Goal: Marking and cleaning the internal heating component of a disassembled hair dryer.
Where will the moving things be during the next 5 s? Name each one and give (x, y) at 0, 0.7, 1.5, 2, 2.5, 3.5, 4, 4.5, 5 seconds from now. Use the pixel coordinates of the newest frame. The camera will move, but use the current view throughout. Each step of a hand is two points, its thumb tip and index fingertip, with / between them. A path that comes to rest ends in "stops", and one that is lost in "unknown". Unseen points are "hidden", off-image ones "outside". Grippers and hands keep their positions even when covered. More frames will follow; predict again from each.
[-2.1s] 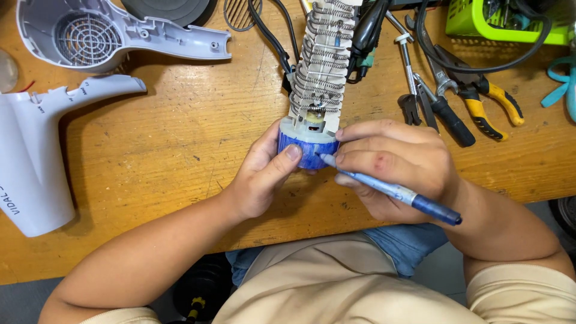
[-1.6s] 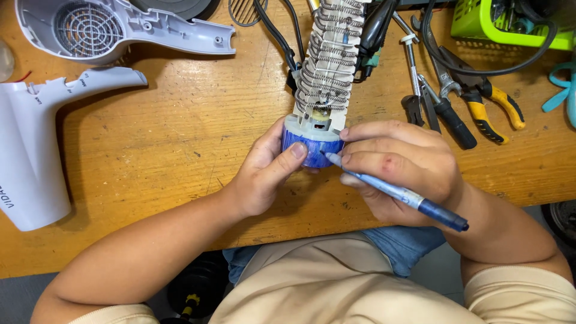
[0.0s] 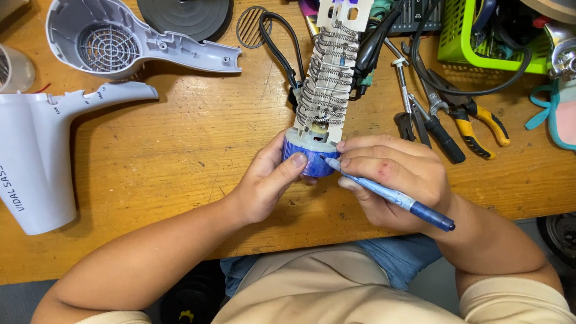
hair dryer heating coil assembly with blue fan housing: (328, 88) (326, 92) (326, 101) (329, 106) (333, 109) (342, 110) (310, 85) (336, 123) (330, 197)
blue marker pen: (391, 193) (388, 186) (372, 184) (368, 165) (372, 167) (382, 172) (484, 118) (498, 87) (395, 97)
left hand: (302, 158)/(313, 147) (298, 150)/(313, 137) (295, 134)/(314, 122) (218, 123)/(191, 72) unknown
right hand: (343, 182)/(342, 168) (343, 173)/(343, 167) (329, 191)/(338, 161) (337, 167)/(340, 149) (339, 168)/(343, 152) (339, 174)/(353, 155) (467, 106)/(456, 76) (470, 61)/(481, 52) (354, 116)/(372, 96)

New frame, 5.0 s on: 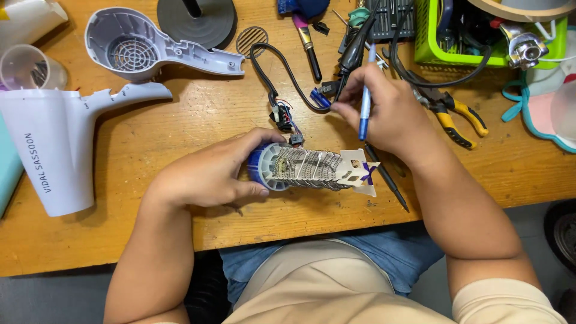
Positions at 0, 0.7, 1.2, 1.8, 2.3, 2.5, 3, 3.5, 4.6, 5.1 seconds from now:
hair dryer heating coil assembly with blue fan housing: (311, 169) (289, 144) (291, 107) (278, 123) (278, 123) (278, 123) (278, 123) (278, 123) (255, 80) (252, 74)
blue marker pen: (367, 92) (350, 106) (406, 108) (369, 198) (408, 203) (397, 203) (372, 229) (387, 173) (363, 131) (363, 131)
dark blue marker cap: (320, 98) (328, 99) (358, 98) (312, 182) (306, 167) (311, 170) (330, 145) (350, 120) hidden (361, 90)
pink-bristled brush with black handle: (308, 45) (308, 45) (308, 45) (308, 45) (308, 45) (308, 45) (308, 45) (308, 45) (308, 45) (293, 6)
navy cloth face mask: (306, 6) (306, 6) (306, 6) (306, 6) (306, 6) (306, 6) (306, 6) (306, 6) (306, 6) outside
left hand: (265, 197)/(282, 144) (271, 182)/(273, 124) (285, 155)/(268, 98) (318, 188)/(328, 160) (307, 171)/(315, 154) (307, 170)/(318, 154) (314, 190)/(323, 185) (286, 184)/(260, 172) (292, 148)/(289, 109) (283, 144)/(287, 110)
right hand: (335, 111)/(348, 91) (331, 110)/(338, 96) (359, 102)/(387, 93) (323, 189)/(341, 191) (409, 212)/(360, 170) (386, 205)/(352, 174) (344, 204)/(308, 199) (356, 151)/(338, 132) (324, 42)/(310, 47) (342, 6)/(351, 1)

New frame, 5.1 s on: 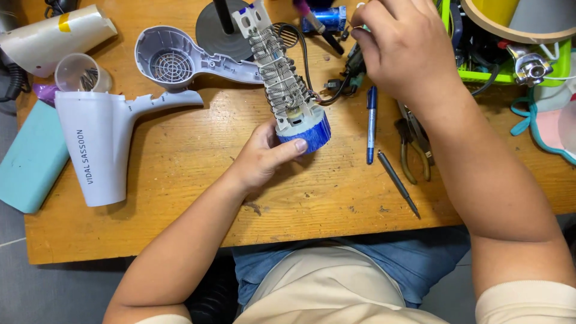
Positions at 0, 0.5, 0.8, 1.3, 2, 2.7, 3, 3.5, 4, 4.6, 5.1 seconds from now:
hair dryer heating coil assembly with blue fan housing: (283, 81) (275, 84) (273, 83) (275, 87) (276, 86) (279, 86) (275, 94) (285, 83) (291, 91) (326, 119) (317, 106)
pink-bristled brush with black handle: (319, 27) (317, 42) (363, 4) (379, 122) (367, 129) (356, 139) (359, 139) (362, 141) (381, 129) (384, 137) (368, 149)
navy cloth face mask: (317, 4) (305, 3) stops
left hand: (303, 146)/(307, 119) (298, 146)/(310, 127) (297, 144)/(312, 121) (307, 142)/(313, 119) (316, 141)/(309, 116) (318, 145)/(311, 114) (315, 149)/(308, 119) (310, 143)/(307, 112) (321, 159)/(309, 116) (331, 176)/(316, 115) (332, 175)/(311, 119)
right hand: (358, 29)/(366, 25) (342, 45)/(335, 40) (361, 16)/(368, 17) (379, 139)/(374, 126) (363, 137)/(363, 131) (347, 141)/(347, 138) (354, 141)/(354, 138) (356, 139)/(352, 138) (377, 129)/(372, 126) (377, 136)/(376, 137) (361, 153)/(360, 153)

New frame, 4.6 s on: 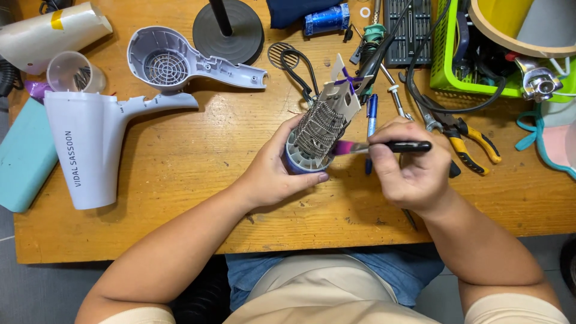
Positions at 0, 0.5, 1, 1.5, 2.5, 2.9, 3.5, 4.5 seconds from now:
hair dryer heating coil assembly with blue fan housing: (321, 124) (312, 112) (284, 92) (295, 101) (291, 86) (293, 86) (298, 91) (309, 87)
pink-bristled brush with black handle: (380, 147) (363, 159) (353, 168) (352, 162) (357, 163) (366, 159) (362, 166) (351, 170)
left hand: (327, 181)/(313, 119) (328, 180)/(307, 123) (293, 158)/(286, 104) (317, 170)/(288, 93) (306, 158)/(289, 100) (309, 158)/(293, 103) (306, 154)/(295, 105) (301, 147)/(289, 98)
right hand: (373, 142)/(373, 143) (357, 159)/(356, 160) (347, 167)/(345, 166) (347, 164)/(346, 160) (352, 162)/(351, 161) (362, 162)/(360, 152) (355, 170)/(353, 159) (342, 171)/(341, 167)

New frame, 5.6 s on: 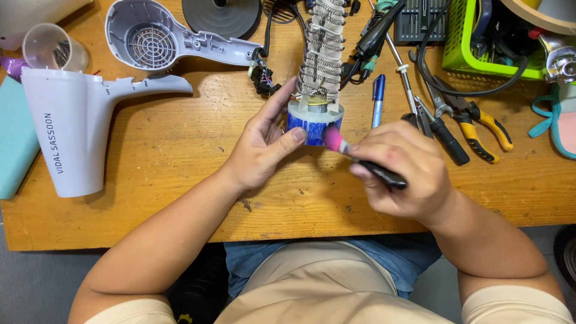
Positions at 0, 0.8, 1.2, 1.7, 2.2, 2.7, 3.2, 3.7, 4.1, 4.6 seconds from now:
hair dryer heating coil assembly with blue fan housing: (320, 67) (365, 109) (360, 103) (300, 70) (295, 80) stops
pink-bristled brush with black handle: (362, 160) (329, 170) (366, 150) (367, 175) (360, 173) (362, 174) (365, 162) (371, 174) (381, 171) (385, 166)
left hand: (302, 132)/(293, 79) (321, 168)/(318, 108) (321, 162)/(309, 101) (275, 121)/(297, 102) (276, 119)/(313, 115) (275, 122)/(309, 116) (280, 127)/(306, 121) stops
right hand: (354, 172)/(349, 154) (329, 182)/(322, 169) (357, 160)/(353, 142) (362, 186)/(361, 171) (354, 186)/(358, 171) (358, 185)/(357, 167) (359, 172)/(359, 150) (364, 185)/(364, 162) (376, 184)/(373, 158) (381, 182)/(381, 157)

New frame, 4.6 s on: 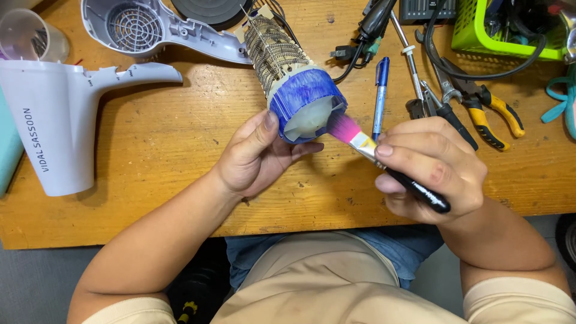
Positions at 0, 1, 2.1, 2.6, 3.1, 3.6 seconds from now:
pink-bristled brush with black handle: (387, 162) (380, 154) (388, 175) (402, 177) (375, 181) (390, 176)
left hand: (273, 118)/(303, 110) (276, 123)/(304, 110) (283, 129)/(311, 112) (280, 128)/(309, 112) (281, 130)/(311, 111) (273, 120)/(302, 102)
right hand: (382, 179)/(383, 152) (375, 175)/(381, 149) (376, 176)/(374, 167) (390, 157)/(392, 167) (367, 200)/(359, 169) (405, 163)/(382, 158)

